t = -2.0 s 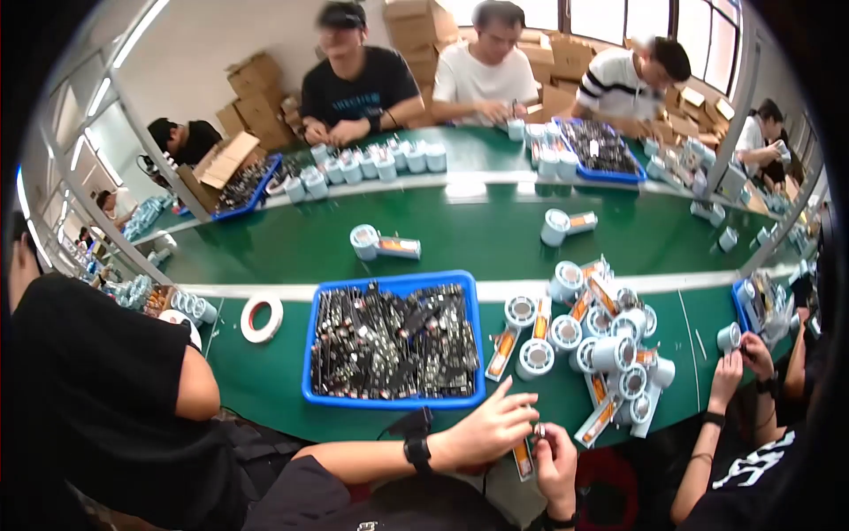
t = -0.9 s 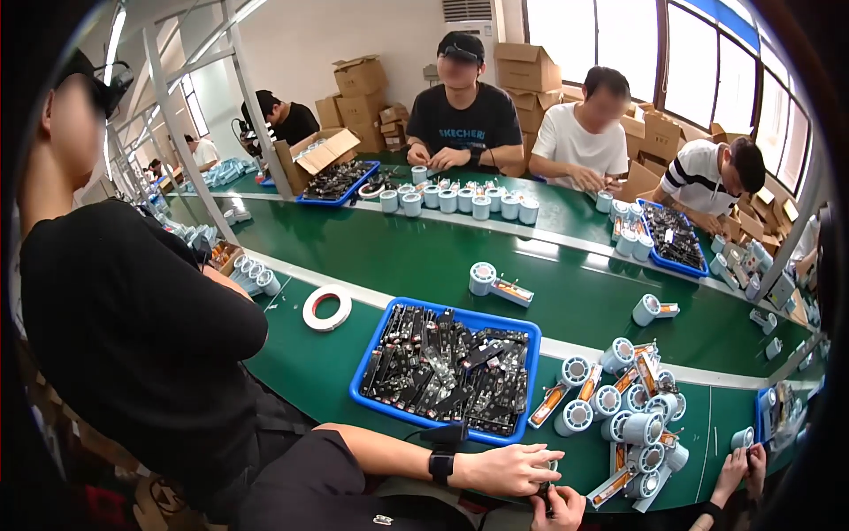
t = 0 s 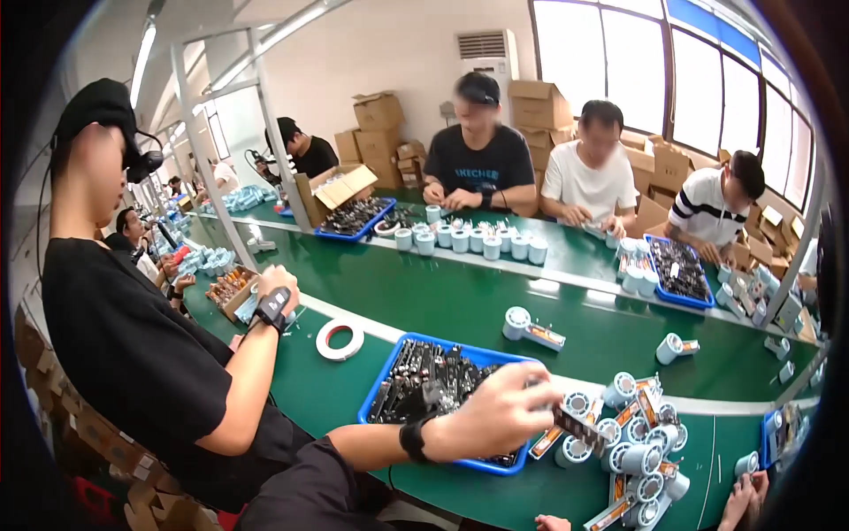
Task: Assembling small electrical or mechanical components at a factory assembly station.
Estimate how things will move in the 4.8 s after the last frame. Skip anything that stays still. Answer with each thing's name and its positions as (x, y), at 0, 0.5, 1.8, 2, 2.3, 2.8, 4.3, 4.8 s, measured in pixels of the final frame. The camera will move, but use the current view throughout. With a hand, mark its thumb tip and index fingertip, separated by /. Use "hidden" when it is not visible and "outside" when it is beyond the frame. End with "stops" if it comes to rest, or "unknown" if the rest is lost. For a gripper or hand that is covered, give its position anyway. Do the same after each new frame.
light blue handheld fan body: (560, 414) (482, 300) (548, 324) stops
light blue handheld fan body: (528, 328) (528, 328) (531, 508) (535, 501) (544, 489) (546, 484) outside (556, 481)
left hand: (542, 423)/(541, 421) (474, 299)/(475, 300) (527, 494)/(561, 497) (534, 488)/(569, 491) (533, 472)/(572, 459) (472, 427)/(480, 408) (513, 514)/(528, 496) (518, 512)/(537, 491)
right hand: outside/(542, 515) (521, 508)/(527, 502) (526, 529)/outside (507, 525)/(522, 528) (513, 509)/(532, 515) (519, 513)/(522, 522) (468, 422)/(467, 411) (441, 438)/(399, 386)

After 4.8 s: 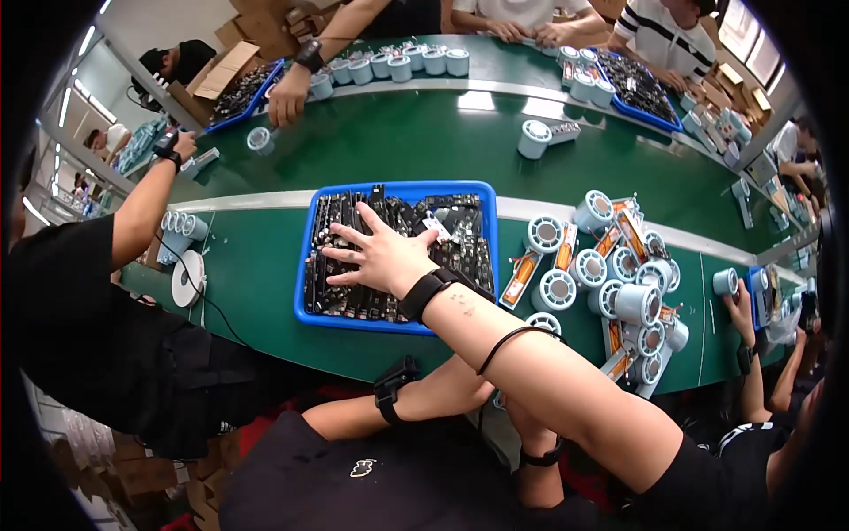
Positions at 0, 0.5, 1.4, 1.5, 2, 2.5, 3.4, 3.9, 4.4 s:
light blue handheld fan body: (539, 329) (537, 327) (502, 389) (503, 389) (504, 388) (503, 392) (534, 323) (506, 395) (526, 353)
right hand: (397, 300)/(332, 255) (423, 218)/(368, 194) (367, 273)/(348, 265) (360, 276)/(343, 262) (373, 266)/(348, 269) (352, 267)/(341, 274) (348, 258)/(356, 253) (383, 226)/(387, 229) (497, 353)/(495, 346)

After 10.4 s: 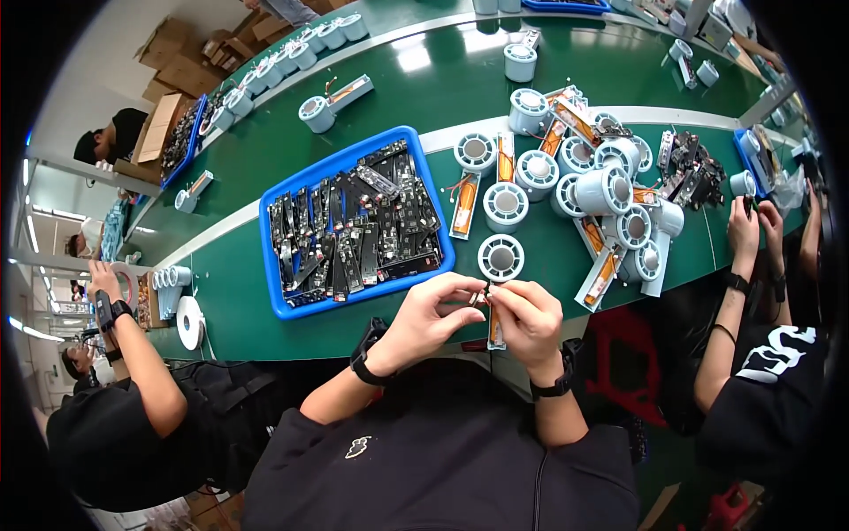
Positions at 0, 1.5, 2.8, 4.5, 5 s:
light blue handheld fan body: (500, 269) (491, 277) (509, 314) (455, 297) (459, 303)
narrow black circuit board: (479, 297) (478, 307) (528, 309) (471, 348) (477, 350)
left hand: (478, 315)/(483, 286) (481, 317)/(485, 297) (505, 302)/(507, 293) (394, 273)/(395, 262) (396, 239)/(386, 227)
right hand: (494, 299)/(492, 289) (499, 296)/(504, 292) (525, 309)/(531, 290) (483, 383)/(476, 369) (533, 328)/(534, 305)

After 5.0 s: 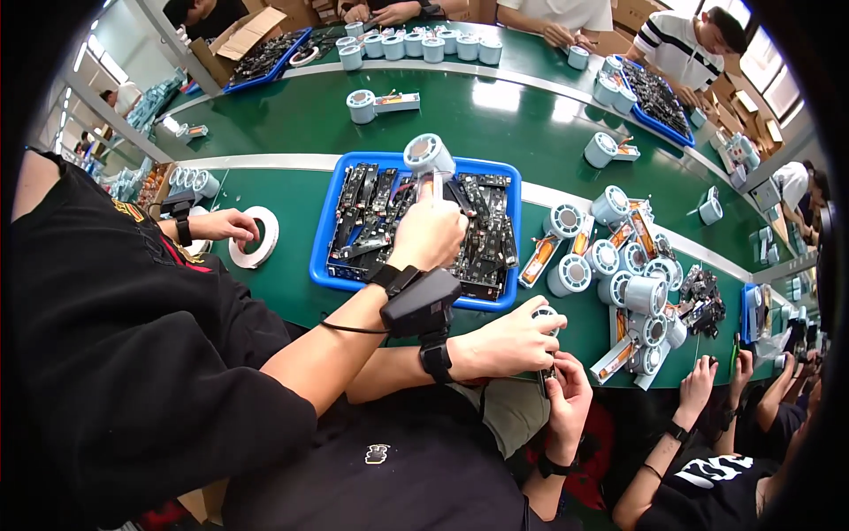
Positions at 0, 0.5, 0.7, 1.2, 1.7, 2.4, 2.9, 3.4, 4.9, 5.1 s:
light blue handheld fan body: (547, 335) (590, 221) (543, 141) (670, 195) stops
light blue handheld fan body: (374, 105) (374, 105) (374, 105) (374, 105) (581, 288) (559, 334) (562, 335) (559, 334) (561, 326) (561, 326)
narrow black circuit board: (545, 376) (607, 234) (561, 145) (699, 212) stops
narrow black circuit board: hidden hidden hidden hidden hidden hidden (454, 192) (439, 196) (530, 346) (533, 342)
left hand: (459, 257)/(457, 243) (561, 208)/(562, 214) (523, 143)/(528, 146) (462, 111)/(468, 92) (552, 262)/(571, 257) (454, 217)/(459, 198) (443, 204)/(452, 190) (441, 198)/(452, 187) (525, 343)/(546, 337) (526, 343)/(547, 332)
right hand: (546, 379)/(553, 361) (550, 360)/(556, 349) (540, 349)/(542, 346) (539, 352)/(539, 350) (555, 359)/(558, 352) (527, 360)/(559, 344) (548, 365)/(557, 357) (547, 357)/(551, 349) (533, 347)/(542, 343) (536, 350)/(546, 345)

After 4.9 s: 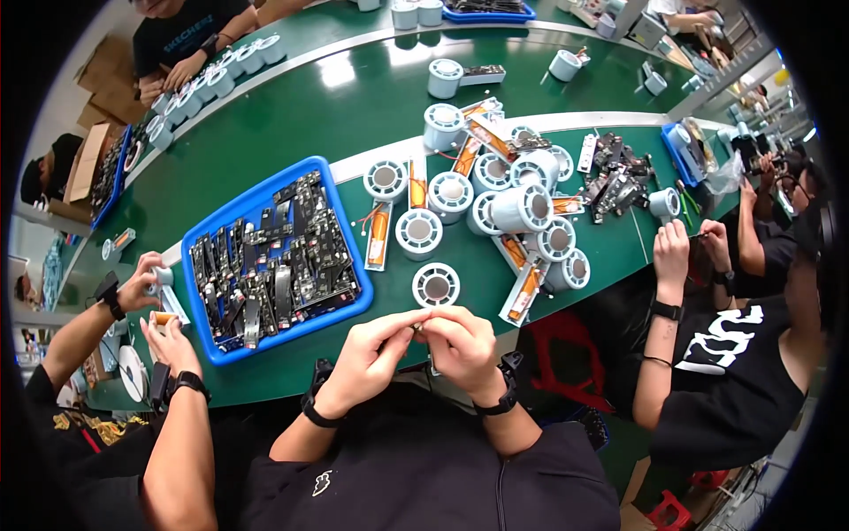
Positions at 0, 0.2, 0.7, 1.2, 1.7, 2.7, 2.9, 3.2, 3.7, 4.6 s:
narrow black circuit board: (417, 328) (418, 322) (421, 319) (406, 327) (406, 329) (380, 301) (386, 306) (396, 318) (401, 319) (403, 321)
left hand: (408, 329)/(429, 310) (412, 326)/(428, 304) (421, 334)/(429, 304) (414, 338)/(419, 308) (406, 335)/(420, 315) (386, 305)/(387, 290) (392, 314)/(394, 297) (396, 332)/(405, 308) stops
right hand: (425, 324)/(426, 319) (429, 326)/(433, 319) (427, 317)/(431, 314) (426, 317)/(428, 318) (431, 323)/(439, 316) (409, 326)/(406, 321) (419, 324)/(415, 317) (422, 320)/(418, 308) (423, 320)/(421, 314) (422, 324)/(423, 317)

